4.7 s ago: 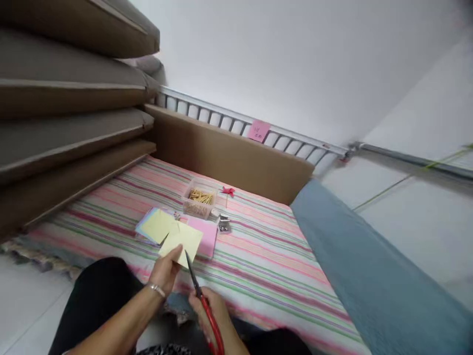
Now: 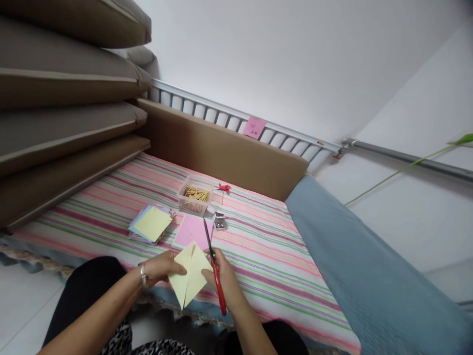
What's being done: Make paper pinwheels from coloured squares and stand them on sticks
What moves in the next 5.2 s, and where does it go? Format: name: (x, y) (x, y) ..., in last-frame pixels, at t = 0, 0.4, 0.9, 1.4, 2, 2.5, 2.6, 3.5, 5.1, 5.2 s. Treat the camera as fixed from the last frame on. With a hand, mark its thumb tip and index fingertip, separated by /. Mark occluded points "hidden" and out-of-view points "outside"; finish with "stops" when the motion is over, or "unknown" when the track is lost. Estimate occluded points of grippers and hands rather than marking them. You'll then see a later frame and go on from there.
yellow paper square: (189, 274) (197, 257) (179, 251) (181, 251) (181, 252) (181, 252) (181, 252) (178, 255) (184, 257) (184, 257)
red-handled scissors: (215, 268) (220, 263) (210, 300) (210, 309) hidden hidden hidden hidden hidden hidden
left hand: (188, 272)/(192, 269) (192, 257)/(195, 256) (181, 248)/(178, 245) (181, 249)/(180, 246) (183, 249)/(182, 247) (183, 248)/(183, 247) (183, 248)/(182, 247) (179, 251)/(179, 249) (185, 253)/(184, 252) (185, 254)/(185, 253)
right hand: (204, 270)/(205, 253) (208, 261)/(213, 251) (199, 303)/(199, 289) (200, 299)/(199, 288) unknown

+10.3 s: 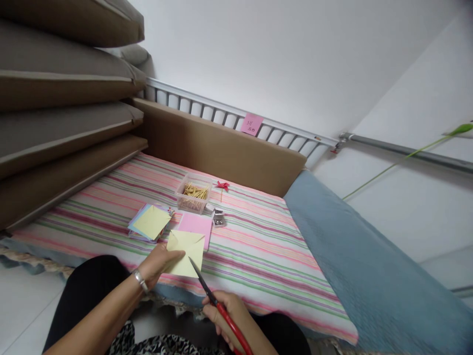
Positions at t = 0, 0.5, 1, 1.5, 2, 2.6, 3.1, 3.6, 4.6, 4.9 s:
yellow paper square: (185, 253) (185, 254) (186, 253) (178, 250) (196, 286) (194, 259) (186, 255) (187, 255) (188, 258) (190, 259)
red-handled scissors: (217, 304) (217, 304) (216, 305) (232, 312) (220, 272) (221, 268) (219, 306) stops
left hand: (187, 252)/(189, 247) (188, 253)/(190, 248) (188, 252)/(189, 247) (180, 250)/(182, 245) (197, 281)/(201, 278) (198, 261)/(200, 256) (189, 253)/(190, 251) (190, 254)/(191, 250) (191, 256)/(192, 253) (192, 257)/(192, 255)
right hand: (204, 305)/(202, 309) (205, 309)/(203, 311) (205, 313)/(204, 311) (228, 323)/(221, 315) (210, 274)/(210, 256) (210, 264)/(216, 252) (207, 308)/(205, 300) (209, 307)/(205, 312) (205, 313)/(203, 314) (205, 318)/(204, 315)

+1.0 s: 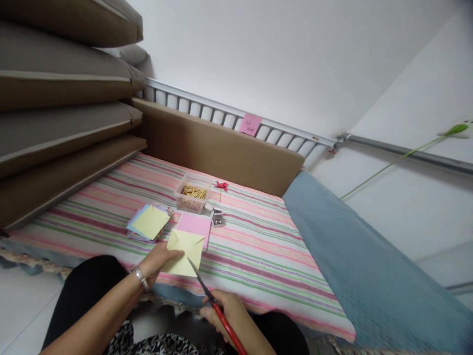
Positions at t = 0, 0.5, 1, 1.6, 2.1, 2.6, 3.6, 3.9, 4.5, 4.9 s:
yellow paper square: (184, 252) (176, 250) (194, 285) (193, 259) (184, 255) (185, 255) (187, 258) (188, 259) (181, 241) (192, 224)
red-handled scissors: (214, 304) (230, 310) (219, 272) (219, 268) (218, 305) (218, 307) (217, 306) (218, 308) (229, 297) (241, 256)
left hand: (187, 251)/(187, 247) (179, 249)/(180, 245) (196, 281)/(199, 278) (196, 260)/(198, 256) (187, 253)/(188, 251) (188, 253)/(189, 250) (189, 256)/(191, 253) (191, 256)/(191, 255) (183, 239)/(182, 237) (191, 222)/(195, 221)
right hand: (204, 312)/(202, 310) (226, 321)/(219, 314) (208, 274)/(208, 256) (209, 263)/(214, 252) (206, 307)/(203, 299) (207, 306)/(203, 311) (203, 312)/(201, 313) (204, 316)/(202, 314) (232, 315)/(224, 302) (242, 261)/(242, 249)

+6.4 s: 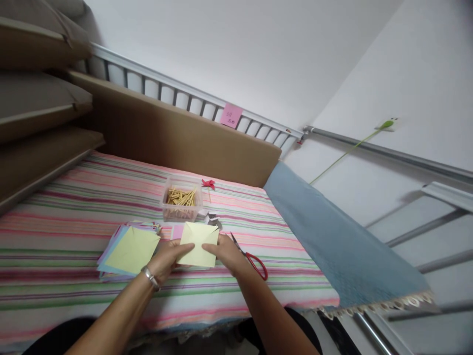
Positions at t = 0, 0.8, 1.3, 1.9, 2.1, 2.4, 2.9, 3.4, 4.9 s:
yellow paper square: (199, 245) (198, 236) (196, 257) (203, 244) (196, 254) (196, 249) (193, 245) stops
left hand: (196, 244)/(198, 244) (192, 245)/(194, 247) (189, 255)/(192, 260) (188, 235)/(205, 245) (190, 239)/(201, 236) (191, 243)/(195, 238) (187, 241)/(191, 234) (188, 242)/(193, 238) (194, 246)/(194, 243)
right hand: (203, 246)/(199, 240) (212, 242)/(220, 225) (202, 257)/(200, 243) (218, 252)/(206, 248) (210, 261)/(198, 260) (211, 267)/(199, 262) (206, 269)/(198, 266) (193, 273)/(193, 263) (199, 254)/(197, 255)

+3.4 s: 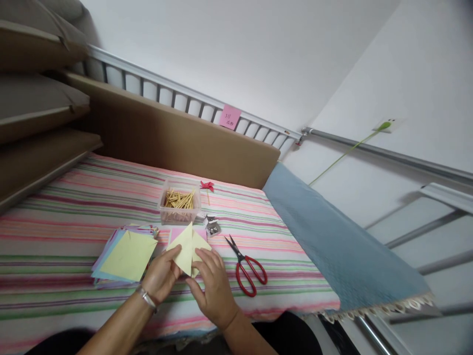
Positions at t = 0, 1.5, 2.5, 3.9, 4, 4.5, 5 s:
left hand: (185, 246)/(190, 241) (192, 250)/(191, 246) (193, 254)/(189, 244) (188, 249)/(183, 254) (189, 251)/(185, 254) (194, 257)/(194, 255) (195, 258)/(197, 256)
right hand: (191, 278)/(190, 268) (197, 258)/(195, 260) (194, 258)/(204, 227) (206, 277)/(195, 260) (203, 272)/(194, 270) (197, 260)/(195, 261) (197, 260)/(195, 260)

